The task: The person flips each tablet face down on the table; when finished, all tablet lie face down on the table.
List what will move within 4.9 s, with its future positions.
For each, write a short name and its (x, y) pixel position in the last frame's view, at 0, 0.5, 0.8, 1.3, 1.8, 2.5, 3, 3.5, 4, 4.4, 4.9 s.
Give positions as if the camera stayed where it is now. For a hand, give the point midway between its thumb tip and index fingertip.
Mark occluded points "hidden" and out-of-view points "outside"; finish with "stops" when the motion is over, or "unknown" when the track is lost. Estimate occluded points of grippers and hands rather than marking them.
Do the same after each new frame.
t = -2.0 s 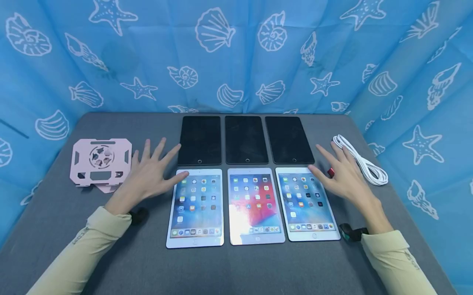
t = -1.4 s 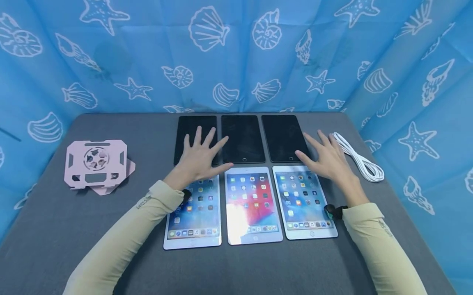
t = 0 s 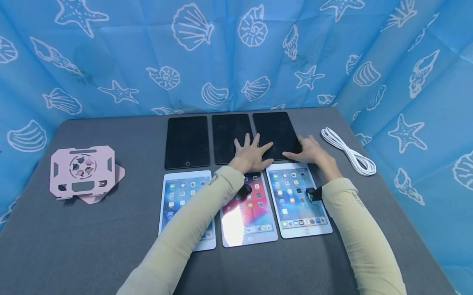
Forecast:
black and gray tablet: (276, 136) (276, 136) (276, 135) (279, 130) (282, 128) (278, 123) (271, 121) (267, 121) (264, 122) (260, 123) (259, 125)
right hand: (297, 144) (295, 147) (297, 146) (298, 139) (299, 135) (290, 128) (281, 131) (276, 143) (274, 146) stops

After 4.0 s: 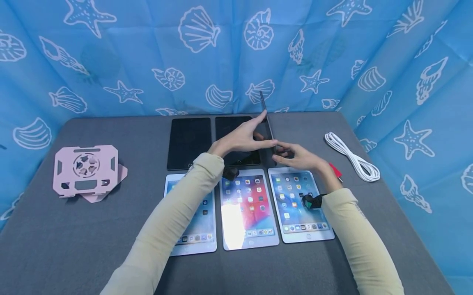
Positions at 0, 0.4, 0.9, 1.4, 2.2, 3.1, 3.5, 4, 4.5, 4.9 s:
black and gray tablet: (268, 125) (265, 126) (263, 128) (265, 132) (274, 138) (280, 138) stops
left hand: (275, 125) (270, 127) (264, 130) (260, 136) (269, 145) (274, 148) stops
right hand: (278, 150) (276, 150) (275, 151) (279, 152) (292, 154) (299, 152) (299, 152) (300, 151) (300, 151) (295, 150)

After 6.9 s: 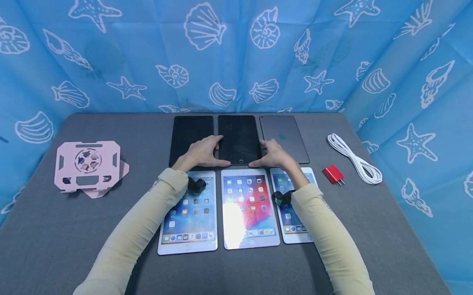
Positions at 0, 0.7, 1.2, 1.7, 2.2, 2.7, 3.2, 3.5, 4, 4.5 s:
black and gray tablet: (239, 139) (239, 140) (239, 139) (239, 138) (240, 136) (240, 135) (244, 133) (248, 132) (254, 131) (258, 128)
left hand: (230, 149) (230, 150) (230, 149) (230, 149) (230, 149) (231, 149) (235, 149) (240, 149) (248, 150) (254, 150)
right hand: (260, 152) (260, 152) (260, 151) (260, 148) (258, 146) (259, 143) (260, 141) (264, 139) (270, 136) (272, 135)

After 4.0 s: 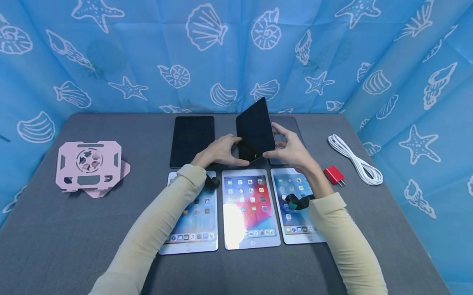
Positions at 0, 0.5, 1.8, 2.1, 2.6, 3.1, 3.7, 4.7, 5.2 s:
black and gray tablet: (255, 131) (259, 129) (256, 128) (254, 128) (247, 128) (242, 128) (238, 130) (236, 134) (239, 136)
left hand: (248, 150) (254, 151) (257, 127) (257, 126) (252, 128) (244, 130) (236, 133) (230, 137) (230, 141)
right hand: (271, 137) (273, 136) (264, 135) (261, 138) (254, 144) (251, 149) (248, 151) stops

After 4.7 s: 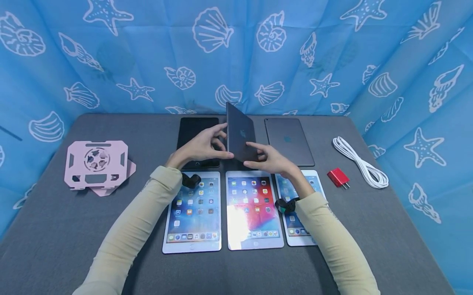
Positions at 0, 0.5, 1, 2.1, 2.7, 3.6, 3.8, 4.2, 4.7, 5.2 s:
left hand: (234, 138) (234, 142) (235, 147) (233, 150) (234, 151) (234, 154) (226, 153) (203, 149) (188, 149) (186, 150)
right hand: (251, 154) (254, 154) (256, 156) (254, 157) (254, 157) (252, 155) (246, 153) (234, 150) (223, 149) (217, 153)

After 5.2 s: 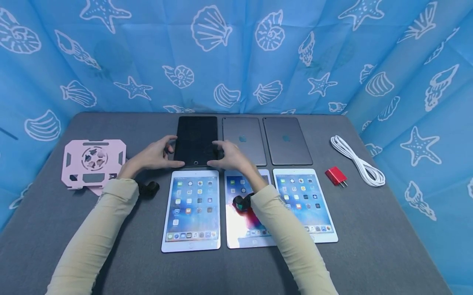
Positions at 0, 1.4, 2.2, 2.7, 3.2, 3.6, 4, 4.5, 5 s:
black and gray tablet: (196, 141) (196, 141) (196, 140) (196, 138) (199, 136) (203, 134) (207, 132) (210, 130) (211, 129)
left hand: (185, 149) (184, 151) (185, 150) (187, 150) (191, 151) (197, 151) (202, 150) (208, 151) (211, 151)
right hand: (215, 152) (218, 154) (218, 151) (217, 148) (219, 145) (219, 140) (219, 138) (218, 136) (216, 135)

